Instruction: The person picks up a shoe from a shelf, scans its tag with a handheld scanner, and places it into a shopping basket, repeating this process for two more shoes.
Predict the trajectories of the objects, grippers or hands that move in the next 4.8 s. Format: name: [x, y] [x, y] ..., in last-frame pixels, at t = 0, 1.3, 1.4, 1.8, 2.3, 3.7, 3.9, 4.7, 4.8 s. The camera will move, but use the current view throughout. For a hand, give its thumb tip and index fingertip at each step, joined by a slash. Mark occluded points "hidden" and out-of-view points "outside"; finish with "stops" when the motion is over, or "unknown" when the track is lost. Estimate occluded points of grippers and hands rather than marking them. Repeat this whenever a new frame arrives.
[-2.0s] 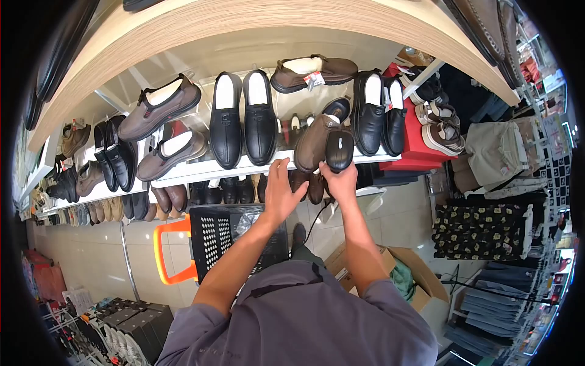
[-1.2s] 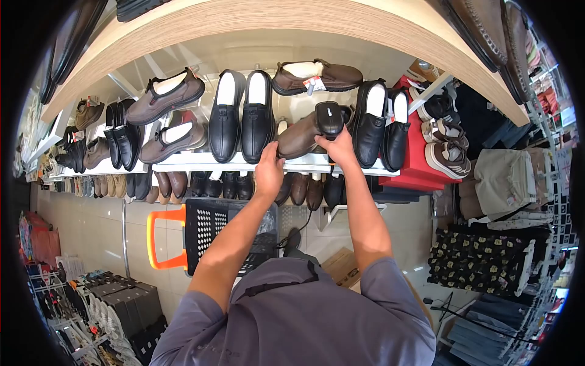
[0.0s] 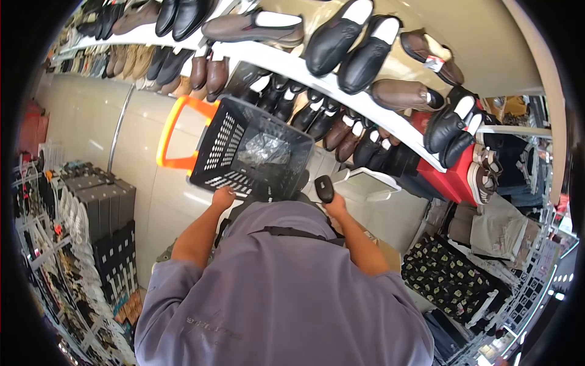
black handheld barcode scanner: [324, 188] [309, 229] [309, 229] [288, 225] [257, 207] [255, 180] [237, 180] [189, 170] [187, 165]
black shopping basket with orange handle: [253, 151] [248, 157] [250, 157] [243, 164] [219, 158] [182, 149] [175, 148] [156, 137] [157, 135]
left hand: [235, 194]/[233, 193] [171, 145]/[163, 138] [171, 143]/[165, 138] [172, 158]/[170, 166] [147, 159]/[147, 165] [101, 156]/[102, 160] [97, 149]/[98, 151] [82, 136]/[83, 139] [83, 132]/[83, 135]
right hand: [321, 204]/[327, 193] [304, 244]/[310, 237] [302, 245]/[309, 237] [282, 238]/[287, 234] [248, 222]/[257, 214] [247, 198]/[254, 195] [228, 197]/[235, 195] [182, 185]/[191, 180] [181, 181]/[191, 174]

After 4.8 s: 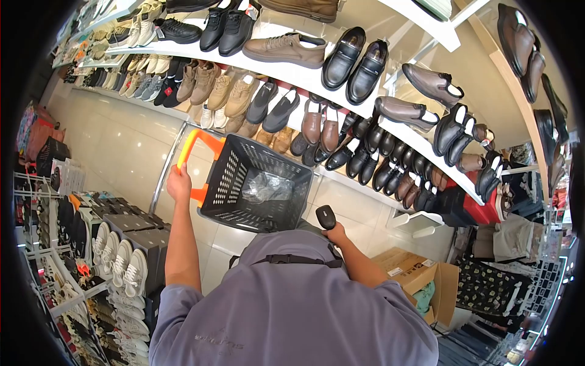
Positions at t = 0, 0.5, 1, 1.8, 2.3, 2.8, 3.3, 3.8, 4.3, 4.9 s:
black handheld barcode scanner: [325, 217] [328, 198] [332, 188] [344, 198] [338, 186] [292, 230] [297, 193] [282, 180] [299, 172] [282, 177]
black leather loafer: [367, 72] [367, 72] [367, 72] [368, 79] [319, 144] [256, 193] [239, 171] [246, 171] [264, 161] [243, 162]
left hand: [183, 164]/[179, 168] [186, 153]/[176, 150] [360, 82]/[361, 76] [377, 49]/[369, 45] [306, 116]/[314, 112] [231, 167]/[240, 165] [221, 150]/[226, 139] [229, 171]/[234, 153] [200, 152]/[199, 136] [214, 172]/[216, 166]
right hand: [321, 232]/[327, 225] [327, 213]/[332, 205] [335, 200]/[335, 190] [341, 212]/[345, 206] [334, 199]/[337, 193] [295, 249]/[290, 224] [275, 209]/[284, 177] [264, 207]/[278, 174] [280, 202]/[287, 170] [263, 200]/[272, 172]

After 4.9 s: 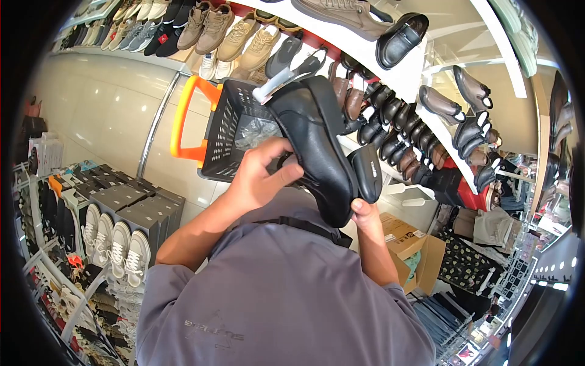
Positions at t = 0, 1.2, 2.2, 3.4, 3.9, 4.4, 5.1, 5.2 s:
black handheld barcode scanner: [366, 174] [287, 193] [272, 207] [337, 217] [346, 167] [381, 132] [390, 133] [392, 132]
black leather loafer: [314, 146] [248, 134] [279, 151] [286, 145] stops
left hand: [303, 170]/[298, 158] [252, 125]/[243, 130] [281, 136]/[276, 139] [269, 208]/[266, 209] [328, 164]/[325, 163] [365, 92]/[363, 91] [407, 24]/[404, 40] [408, 23]/[406, 39]
right hand: [353, 202]/[344, 161] [286, 203]/[288, 196] [275, 212]/[275, 210] [342, 229]/[345, 221] [340, 182]/[342, 170] [365, 139]/[365, 140] [381, 140]/[381, 136] [384, 139]/[384, 134]

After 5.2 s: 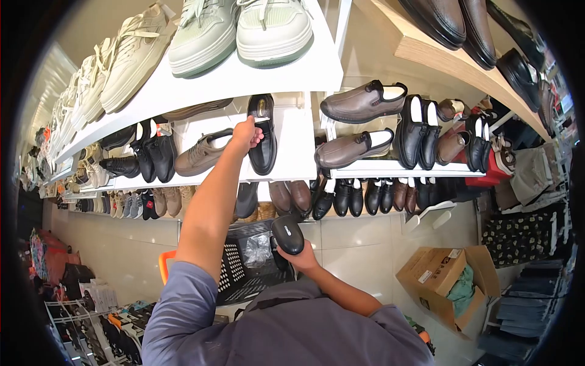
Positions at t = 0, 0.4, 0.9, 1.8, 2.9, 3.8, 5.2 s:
black handheld barcode scanner: [288, 235] [301, 221] [291, 236] [216, 304] [206, 336] [219, 303] [265, 300]
black leather loafer: [262, 135] [260, 150] [257, 240] [173, 283] [193, 294] [218, 285] [257, 255]
left hand: [250, 115]/[260, 130] [245, 153]/[251, 166] [241, 266]/[244, 283] [170, 322]/[185, 292] [185, 313]/[152, 301] [214, 287]/[216, 284] [262, 266]/[259, 266]
right hand: [279, 249]/[282, 242] [288, 236]/[292, 230] [285, 258]/[276, 238] [204, 315]/[201, 288] [209, 346]/[205, 339] [215, 316]/[221, 309] [259, 307]/[266, 299]

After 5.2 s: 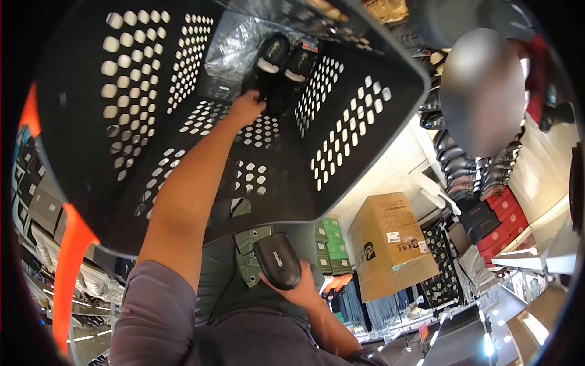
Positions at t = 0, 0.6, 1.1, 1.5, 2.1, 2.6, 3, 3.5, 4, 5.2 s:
black handheld barcode scanner: [278, 262] [300, 288] [321, 328] [389, 316] [419, 285] [459, 312] outside outside hidden hidden
left hand: [265, 105]/[257, 96] [214, 180]/[212, 172] outside/[353, 355] unknown
right hand: [262, 280]/[280, 257] [285, 309]/[306, 284] [297, 343]/[324, 318] [357, 335]/[386, 306] [388, 310]/[411, 278] [429, 335]/[429, 321] outside outside unknown

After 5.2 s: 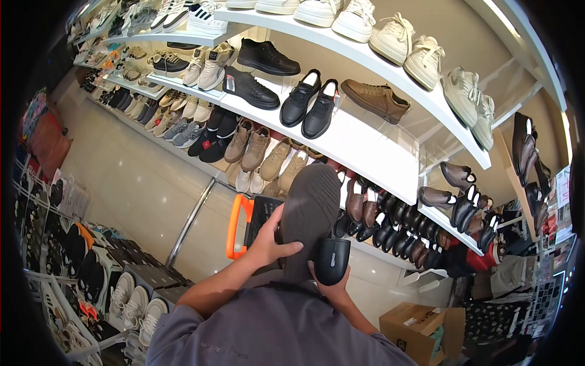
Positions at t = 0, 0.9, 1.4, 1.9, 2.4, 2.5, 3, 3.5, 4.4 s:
black handheld barcode scanner: [331, 260] [323, 286] hidden hidden hidden hidden [354, 252] [342, 251] [333, 267]
brown lace-up sneaker: [308, 215] [258, 229] [314, 262] [324, 258] [326, 249] [329, 249] [319, 267] [303, 269] [274, 239]
left hand: [302, 248]/[295, 204] [220, 219]/[272, 204] [282, 287]/[294, 238] [305, 267]/[305, 232] [307, 249]/[300, 220] [311, 251]/[304, 220] [308, 255]/[312, 240] [287, 240]/[287, 246] [284, 262]/[283, 256]
right hand: [312, 260]/[321, 252] [300, 303]/[302, 286] [332, 276]/[326, 253] [342, 258]/[330, 245] [340, 250]/[337, 238] [343, 249]/[341, 237] [341, 261]/[339, 250] [326, 267]/[324, 253] [323, 271]/[321, 265]

